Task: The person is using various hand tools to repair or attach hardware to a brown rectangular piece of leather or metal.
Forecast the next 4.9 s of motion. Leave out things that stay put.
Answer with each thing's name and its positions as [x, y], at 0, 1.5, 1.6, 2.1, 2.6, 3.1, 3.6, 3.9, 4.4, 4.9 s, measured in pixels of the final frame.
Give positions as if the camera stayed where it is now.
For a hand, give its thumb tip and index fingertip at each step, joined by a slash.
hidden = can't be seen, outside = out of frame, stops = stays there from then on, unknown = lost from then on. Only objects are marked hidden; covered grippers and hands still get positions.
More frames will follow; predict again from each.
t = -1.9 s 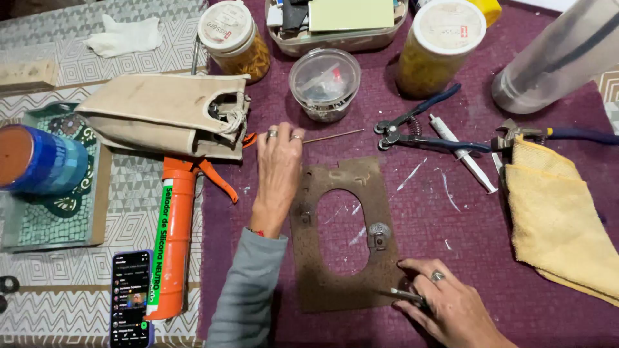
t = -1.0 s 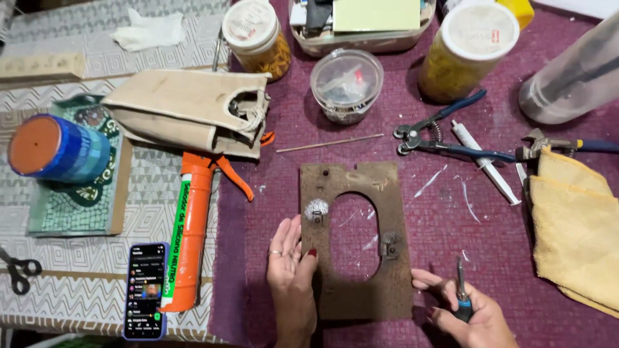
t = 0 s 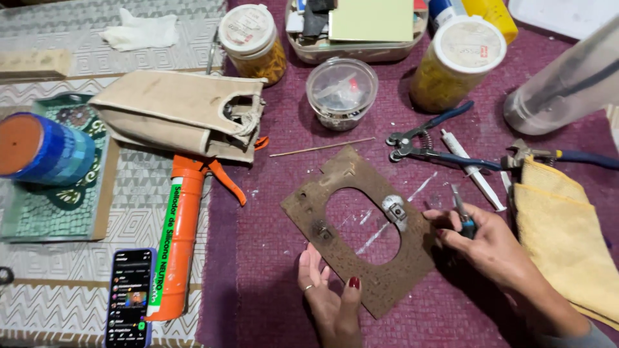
stubby blue and black screwdriver: [464, 217] [451, 200] [452, 200] [448, 203] [433, 214] [426, 207] [419, 209] [422, 206] [427, 202] [432, 198]
left hand: [356, 287]/[308, 250] [387, 223]/[381, 160] stops
right hand: [444, 240]/[430, 218] [440, 190]/[451, 184] [441, 189]/[453, 184] [429, 195]/[445, 189] [417, 204]/[435, 198] [411, 200]/[436, 187] [408, 206]/[433, 209] [411, 205]/[432, 204] [417, 204]/[432, 197] [437, 188]/[448, 194]

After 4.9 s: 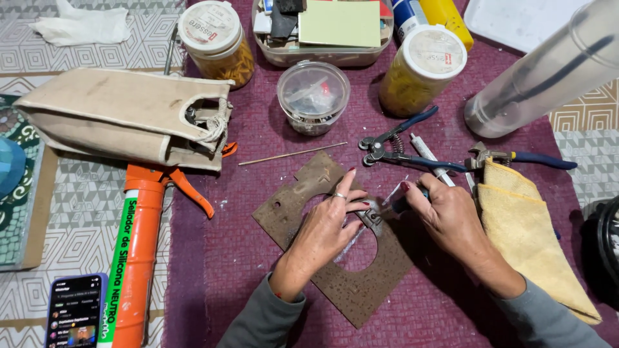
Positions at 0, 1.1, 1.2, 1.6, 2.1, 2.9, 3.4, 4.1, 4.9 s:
left hand: [355, 227]/[351, 166] [353, 225]/[350, 165] [353, 225]/[350, 164] [351, 223]/[349, 164] [347, 222]/[347, 165] [341, 215]/[348, 164] [341, 215]/[345, 162] [371, 216]/[394, 153] [383, 220]/[398, 181]
right hand: [404, 192]/[413, 197] [396, 194]/[416, 198] [394, 195]/[416, 199] [379, 207]/[409, 210] [379, 206]/[401, 201] [386, 220]/[397, 212] [388, 206]/[406, 203] [383, 206]/[398, 199] [381, 214]/[393, 205]

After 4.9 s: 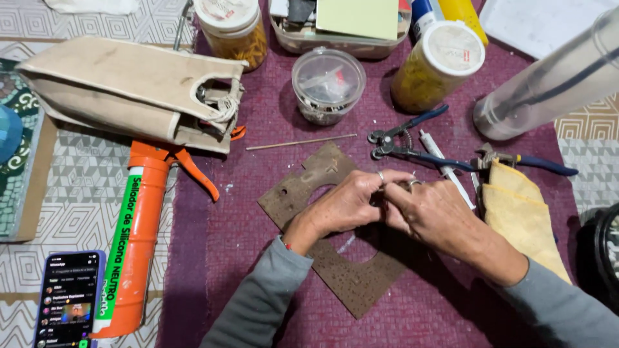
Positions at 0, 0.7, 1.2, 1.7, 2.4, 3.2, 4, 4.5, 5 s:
stubby blue and black screwdriver: hidden hidden [408, 207] [399, 209] [405, 206] [411, 203] [400, 206] [396, 204] hidden
left hand: [392, 216]/[409, 179] [391, 215]/[409, 168] [385, 220]/[389, 144] [371, 216]/[387, 140] [349, 201]/[382, 140] [343, 193]/[361, 151] [342, 193]/[361, 155] [345, 193]/[356, 148] [342, 191]/[353, 145]
right hand: [389, 211]/[400, 204] [394, 210]/[403, 206] [393, 204]/[402, 192] [381, 184]/[410, 215] [402, 182]/[423, 198] [398, 197]/[420, 194] [398, 217]/[424, 209] [396, 220]/[421, 226] [390, 216]/[417, 209]

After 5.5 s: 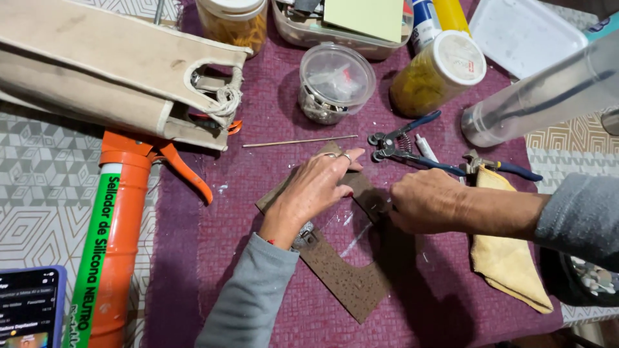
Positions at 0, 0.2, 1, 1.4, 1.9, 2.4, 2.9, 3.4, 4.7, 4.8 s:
rusty brown metal plate with oval hole: [343, 230] [344, 231] [343, 231] [343, 228] [343, 227] [364, 230] [368, 229] [378, 232] [341, 231] [339, 230]
stubby blue and black screwdriver: hidden hidden hidden hidden [411, 208] [455, 261] [443, 273] [476, 229] [379, 154] [378, 157]
blue-handled tile nippers: [406, 145] [406, 145] [406, 145] [406, 145] [406, 145] [406, 145] [406, 145] [406, 145] [412, 139] [417, 136]
left hand: [344, 193]/[359, 149] [346, 192]/[361, 148] [346, 192]/[361, 150] [354, 190]/[356, 164] [344, 186]/[360, 147] [366, 196]/[386, 163] [364, 179]/[379, 154] [344, 203]/[330, 189] [317, 249]/[293, 254] [316, 249]/[292, 256]
right hand: [391, 217]/[413, 210] [393, 218]/[414, 213] [394, 209]/[412, 226] [399, 208]/[409, 213] [419, 216]/[438, 214] [448, 268]/[430, 256] [422, 289]/[418, 253] [451, 241]/[465, 242] [381, 172]/[366, 143] [383, 175]/[371, 144]

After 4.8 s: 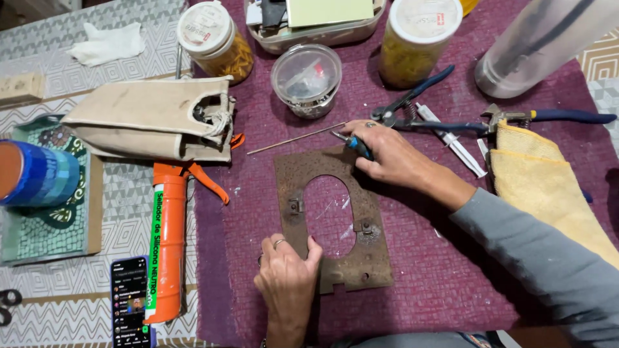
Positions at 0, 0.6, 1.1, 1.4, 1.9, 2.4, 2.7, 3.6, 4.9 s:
rusty brown metal plate with oval hole: [330, 218] [338, 216] [347, 220] stops
stubby blue and black screwdriver: [356, 144] [433, 175] [443, 216] [442, 217] [425, 222] [415, 219] [414, 223] [407, 223] [394, 220]
left hand: [308, 237]/[284, 245] [317, 245]/[297, 242] [303, 251]/[290, 241] [356, 234]/[370, 210] [358, 233]/[377, 209] [350, 217]/[345, 174] [353, 225]/[343, 171] [318, 186]/[309, 158] [298, 171]/[298, 148]
right hand: [365, 160]/[346, 134] [421, 196]/[423, 189] [437, 226]/[436, 223] [438, 228]/[436, 220] [428, 235]/[425, 218] [422, 228]/[443, 224] [423, 233]/[443, 229] [428, 233]/[432, 225] [401, 219]/[405, 238]

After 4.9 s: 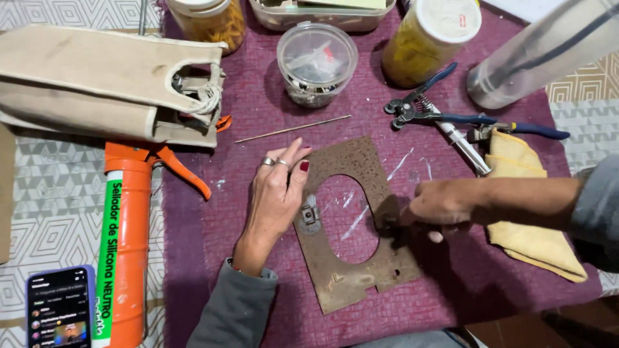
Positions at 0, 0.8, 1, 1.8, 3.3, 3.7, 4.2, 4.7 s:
stubby blue and black screwdriver: [397, 221] hidden hidden hidden [401, 227] [421, 216] [417, 219] [415, 221]
left hand: [304, 166]/[301, 139] [323, 169]/[313, 142] [324, 171]/[314, 144] [325, 171]/[316, 147] [318, 170]/[314, 149] stops
right hand: [405, 221]/[407, 240] [393, 220]/[415, 220] [393, 218]/[416, 218] [397, 223]/[420, 226] [417, 227]/[414, 220] [432, 232]/[442, 222] [423, 232]/[436, 224] [423, 234]/[435, 226]

